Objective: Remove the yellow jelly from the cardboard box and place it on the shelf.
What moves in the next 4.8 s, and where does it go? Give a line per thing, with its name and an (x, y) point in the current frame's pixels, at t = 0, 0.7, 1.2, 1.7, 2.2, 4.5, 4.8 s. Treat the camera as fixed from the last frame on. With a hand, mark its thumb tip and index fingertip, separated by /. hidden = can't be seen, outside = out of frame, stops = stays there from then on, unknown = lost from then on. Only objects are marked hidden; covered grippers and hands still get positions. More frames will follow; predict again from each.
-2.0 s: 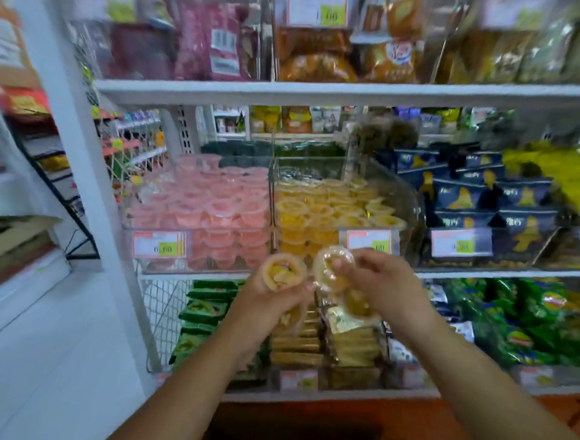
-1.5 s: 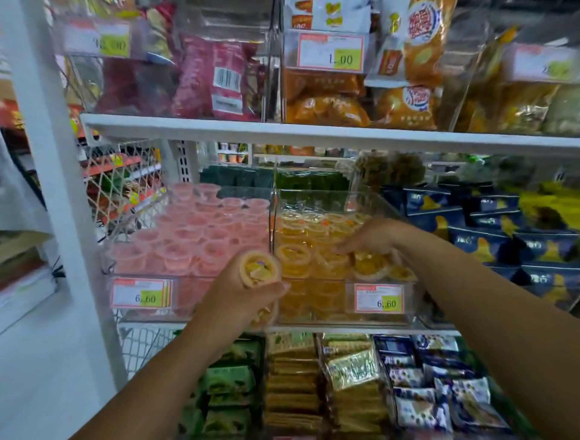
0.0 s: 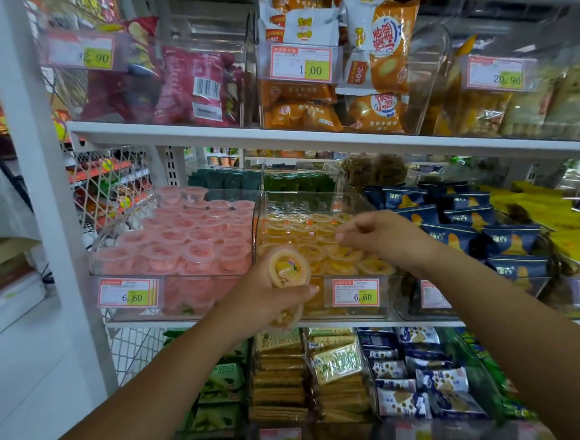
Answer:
yellow jelly cup: (288, 269) (378, 255) stops
yellow jelly cup: (288, 315) (282, 287) (278, 280) (281, 214) (282, 204) hidden hidden
left hand: (320, 288)/(306, 250) (310, 254)/(313, 232) (298, 242)/(303, 229) (272, 185)/(274, 162) (287, 208)/(275, 179) outside outside
right hand: (335, 235)/(330, 236) (373, 245)/(363, 239) (374, 234)/(365, 235) (278, 216)/(278, 217) (289, 195)/(282, 194) outside outside

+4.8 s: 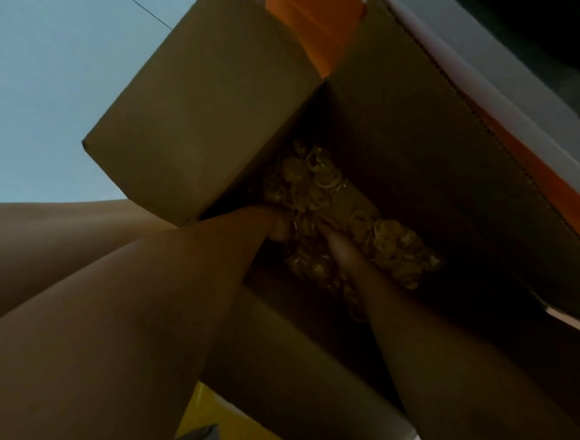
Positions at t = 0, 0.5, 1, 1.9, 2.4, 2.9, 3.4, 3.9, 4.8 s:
handful of yellow jelly cups: hidden (282, 242) (305, 270) (446, 372) hidden hidden hidden hidden hidden
handful of yellow jelly cups: hidden (312, 254) (331, 267) (568, 416) hidden hidden hidden hidden hidden
left hand: (298, 236)/(295, 225) (315, 219)/(309, 231) (332, 272)/(336, 235) (556, 395)/(558, 309) unknown
right hand: (316, 220)/(312, 216) (317, 220)/(301, 227) (338, 247)/(333, 232) outside unknown

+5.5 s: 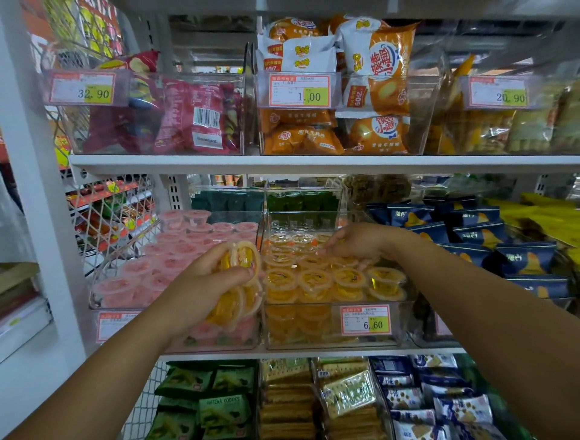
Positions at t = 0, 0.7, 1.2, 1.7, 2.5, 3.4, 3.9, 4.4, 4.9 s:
handful of yellow jelly cups: (236, 285) (271, 268) (279, 251) (260, 253) (250, 236) (259, 233) (295, 230) (284, 251) (282, 258)
left hand: (261, 268)/(247, 244) (295, 254)/(290, 231) (298, 224)/(300, 219) (276, 231)/(282, 222) (265, 216)/(267, 194) (268, 207)/(273, 192) (308, 214)/(312, 178) (283, 239)/(292, 237) (280, 246)/(291, 244)
right hand: (314, 252)/(319, 249) (310, 226)/(301, 223) (374, 230)/(372, 231) (378, 252)/(381, 251) (284, 225)/(274, 219) (285, 220)/(273, 223) (306, 223)/(300, 223) (328, 237)/(324, 229) (314, 246)/(311, 236)

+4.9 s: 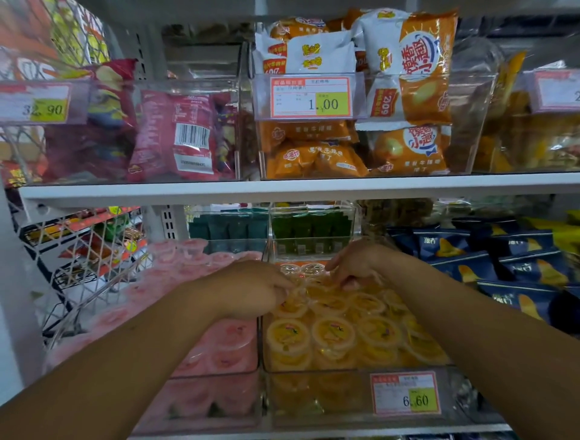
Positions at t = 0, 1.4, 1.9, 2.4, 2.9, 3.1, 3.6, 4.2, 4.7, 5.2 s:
left hand: (288, 287)/(301, 282) outside unknown
right hand: (329, 283)/(324, 269) outside outside outside outside outside outside outside outside outside

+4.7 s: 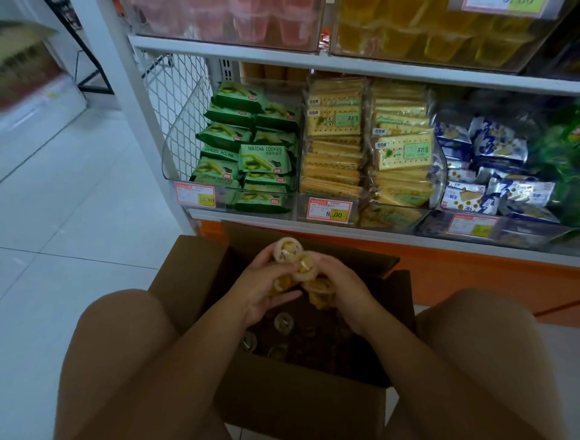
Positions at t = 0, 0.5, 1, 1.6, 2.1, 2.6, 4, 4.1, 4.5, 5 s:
handful of yellow jelly cups: (286, 263) (314, 161) outside outside outside outside outside outside outside outside
handful of yellow jelly cups: (314, 278) (362, 184) outside outside outside outside outside stops
left hand: (299, 265)/(293, 245) (331, 153)/(321, 132) outside outside outside outside outside outside outside outside
right hand: (309, 258)/(302, 253) (360, 168)/(357, 176) outside outside outside outside outside outside outside outside

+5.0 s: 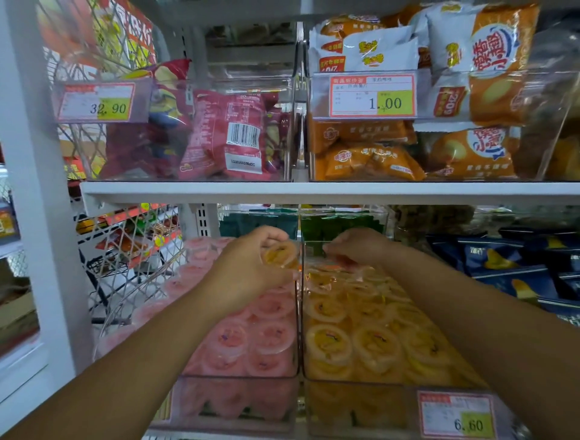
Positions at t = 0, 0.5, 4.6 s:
handful of yellow jelly cups: (279, 256) (349, 242) hidden
left hand: (300, 273)/(292, 234) (325, 269)/(324, 233) unknown
right hand: (322, 247)/(333, 262) (351, 238)/(352, 244) outside

